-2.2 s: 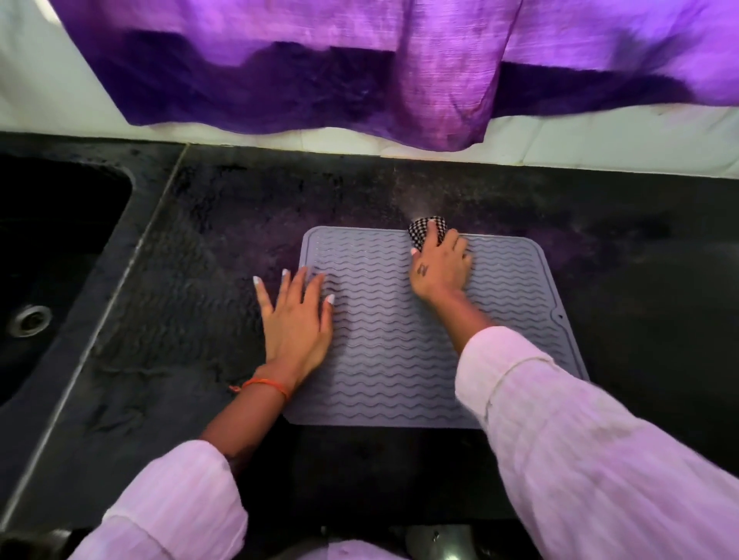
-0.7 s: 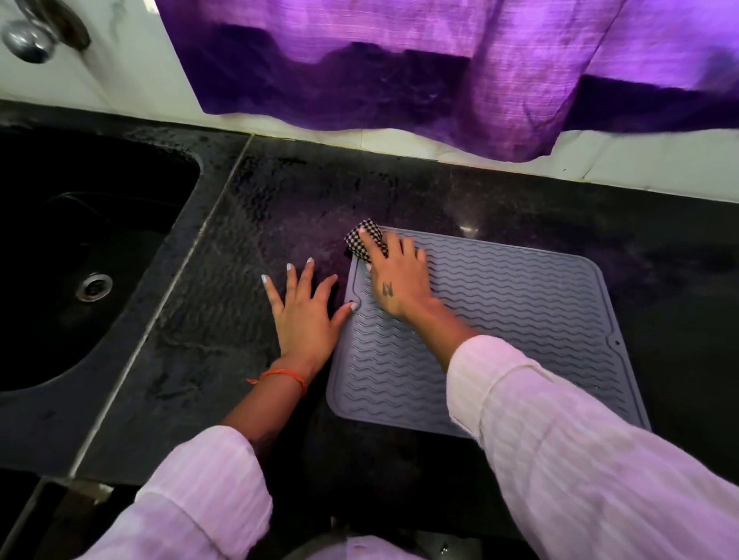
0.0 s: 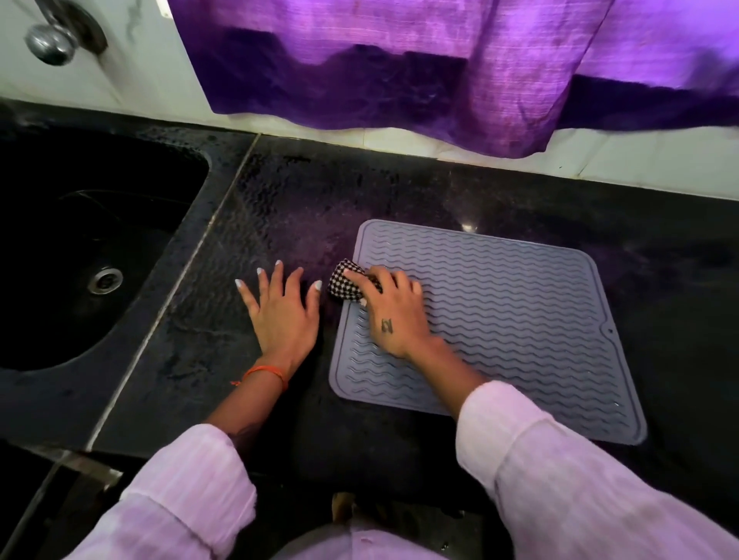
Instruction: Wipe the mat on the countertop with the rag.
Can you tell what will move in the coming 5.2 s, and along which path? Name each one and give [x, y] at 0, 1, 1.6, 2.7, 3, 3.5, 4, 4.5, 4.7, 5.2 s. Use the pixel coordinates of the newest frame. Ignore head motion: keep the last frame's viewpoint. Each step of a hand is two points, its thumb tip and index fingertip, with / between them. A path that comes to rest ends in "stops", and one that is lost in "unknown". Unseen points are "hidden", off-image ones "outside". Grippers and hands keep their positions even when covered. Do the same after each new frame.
black and white checkered rag: [350, 281] [346, 370] [387, 409] [430, 317] [433, 291] [441, 242] [475, 231] [490, 249] [495, 261] [484, 305]
left hand: [315, 282]/[295, 266] [329, 285]/[316, 273] [347, 283]/[335, 269] [404, 287]/[389, 257] stops
right hand: [372, 306]/[349, 266] [374, 389]/[347, 359] [427, 429]/[389, 398] [461, 323]/[433, 297] [463, 299]/[436, 271] [468, 258]/[441, 226] [499, 242]/[481, 214] [509, 266]/[501, 236] [519, 279]/[509, 247] [510, 334]/[496, 296]

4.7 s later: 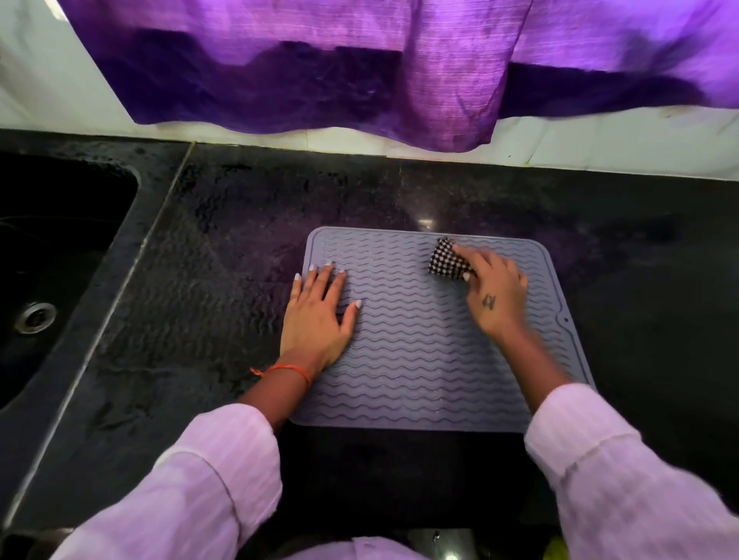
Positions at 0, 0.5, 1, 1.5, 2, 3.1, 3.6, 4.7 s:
black and white checkered rag: [449, 261] [441, 307] [455, 352] [462, 398] [491, 384] [492, 283] [482, 249] [541, 265]
left hand: [358, 300]/[341, 268] [358, 301]/[341, 270] [354, 300]/[339, 269] [353, 306]/[343, 280] [390, 304]/[374, 272] stops
right hand: [475, 277]/[462, 245] [469, 334]/[452, 298] [482, 376]/[472, 338] [492, 417]/[476, 386] [520, 406]/[507, 367] [527, 289]/[499, 264] [506, 260]/[482, 235] [548, 275]/[557, 246]

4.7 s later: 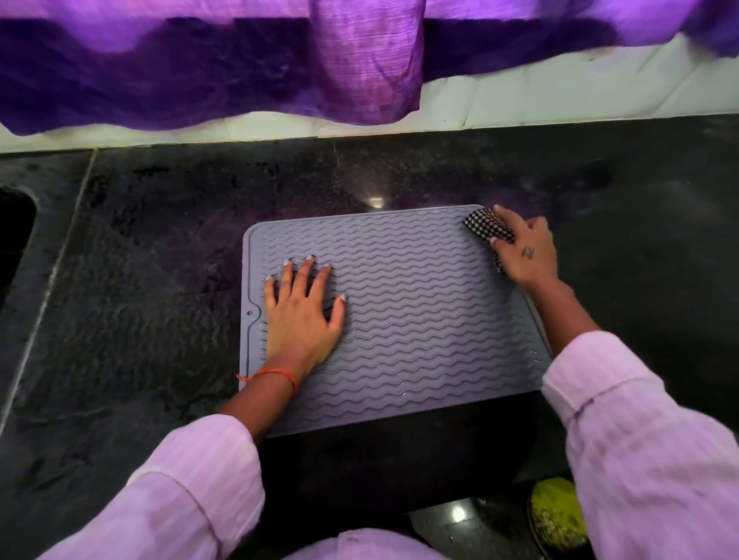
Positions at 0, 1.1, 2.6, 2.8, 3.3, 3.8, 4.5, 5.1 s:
black and white checkered rag: [487, 229] [520, 301] [397, 349] [389, 347] [313, 357] [241, 397] [223, 371] [242, 295]
left hand: [344, 294]/[325, 265] [341, 297]/[323, 265] [292, 312]/[294, 282] [254, 326]/[253, 293] [252, 322]/[226, 299] [217, 313]/[194, 300] [179, 312]/[171, 299] [227, 314]/[197, 288]
right hand: [494, 238]/[499, 207] [523, 331]/[528, 299] [400, 384]/[415, 345] [386, 380]/[400, 341] [317, 398]/[326, 352] [257, 441]/[247, 388] [253, 392]/[222, 352] [264, 302]/[245, 275]

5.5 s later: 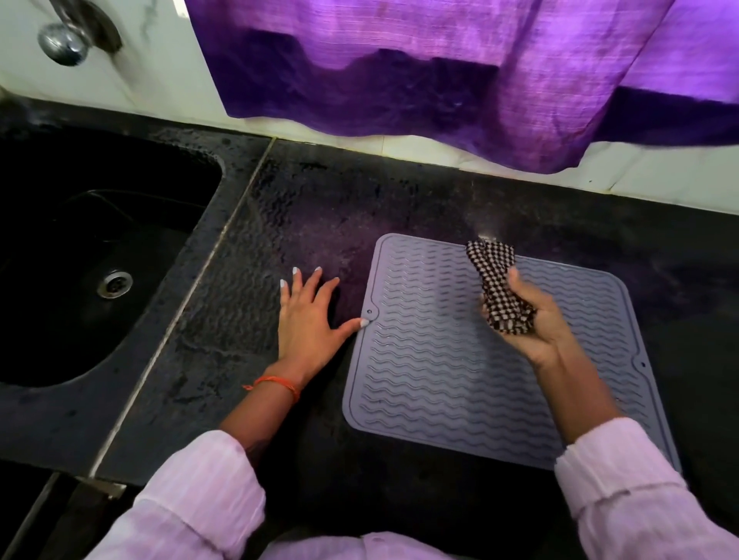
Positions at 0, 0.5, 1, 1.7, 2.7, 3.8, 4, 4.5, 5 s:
black and white checkered rag: [500, 288] [615, 293] [620, 289] [491, 260] [616, 341] [369, 310] [357, 325] [647, 397] [639, 413]
left hand: [365, 315]/[334, 273] [365, 315]/[334, 269] [365, 315]/[336, 269] [365, 315]/[341, 264] [366, 315]/[331, 262] [338, 292]/[321, 266] [330, 287]/[320, 268] [366, 310]/[341, 279] [368, 314]/[334, 279]
right hand: [515, 273]/[487, 273] [626, 288]/[623, 271] [605, 302]/[647, 293] [479, 271]/[508, 252] [606, 343]/[627, 332] [348, 332]/[373, 291] [342, 332]/[365, 295] [631, 408]/[658, 374] [617, 438]/[640, 403]

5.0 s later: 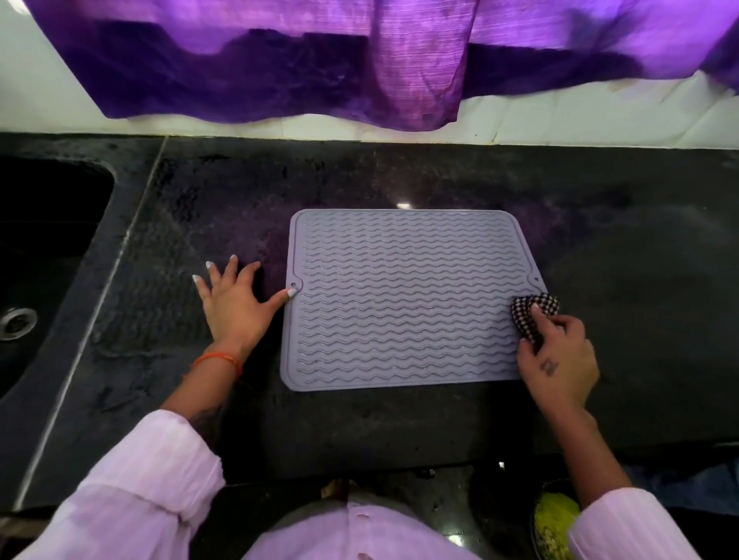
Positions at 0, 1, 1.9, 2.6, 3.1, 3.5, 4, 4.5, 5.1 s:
black and white checkered rag: [533, 316] [282, 329] [416, 297] [508, 234] [420, 222] [324, 218] [356, 209] [311, 237] [332, 250]
left hand: [293, 287]/[254, 262] [294, 288]/[243, 251] [296, 289]/[245, 253] [295, 287]/[250, 249] [295, 286]/[250, 244] [294, 286]/[250, 244] [294, 286]/[250, 246] stops
right hand: [521, 341]/[534, 309] [260, 354]/[274, 308] [416, 291]/[390, 280] [502, 239]/[526, 223] [415, 224]/[432, 203] [321, 230]/[329, 201] [348, 217]/[353, 189] [316, 253]/[301, 222] [336, 269]/[322, 237]

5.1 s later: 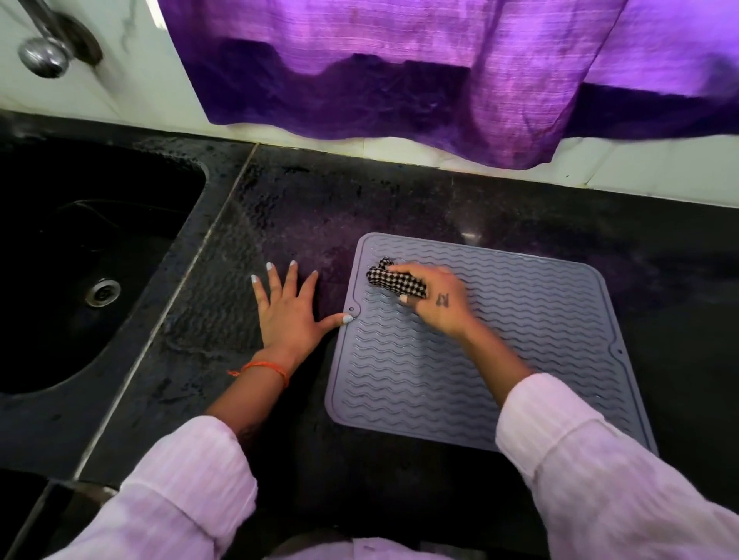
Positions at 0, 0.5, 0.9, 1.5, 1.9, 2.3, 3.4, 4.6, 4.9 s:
black and white checkered rag: [396, 281] [407, 245] [385, 250] [375, 276] [374, 295] [377, 323] [394, 405] [454, 395] [360, 412]
right hand: [397, 300]/[388, 265] [407, 244]/[402, 224] [383, 261]/[394, 229] [391, 277]/[373, 255] [391, 299]/[374, 274] [395, 329]/[374, 304] [418, 417]/[395, 385] [441, 375]/[432, 363] [367, 418]/[366, 403]

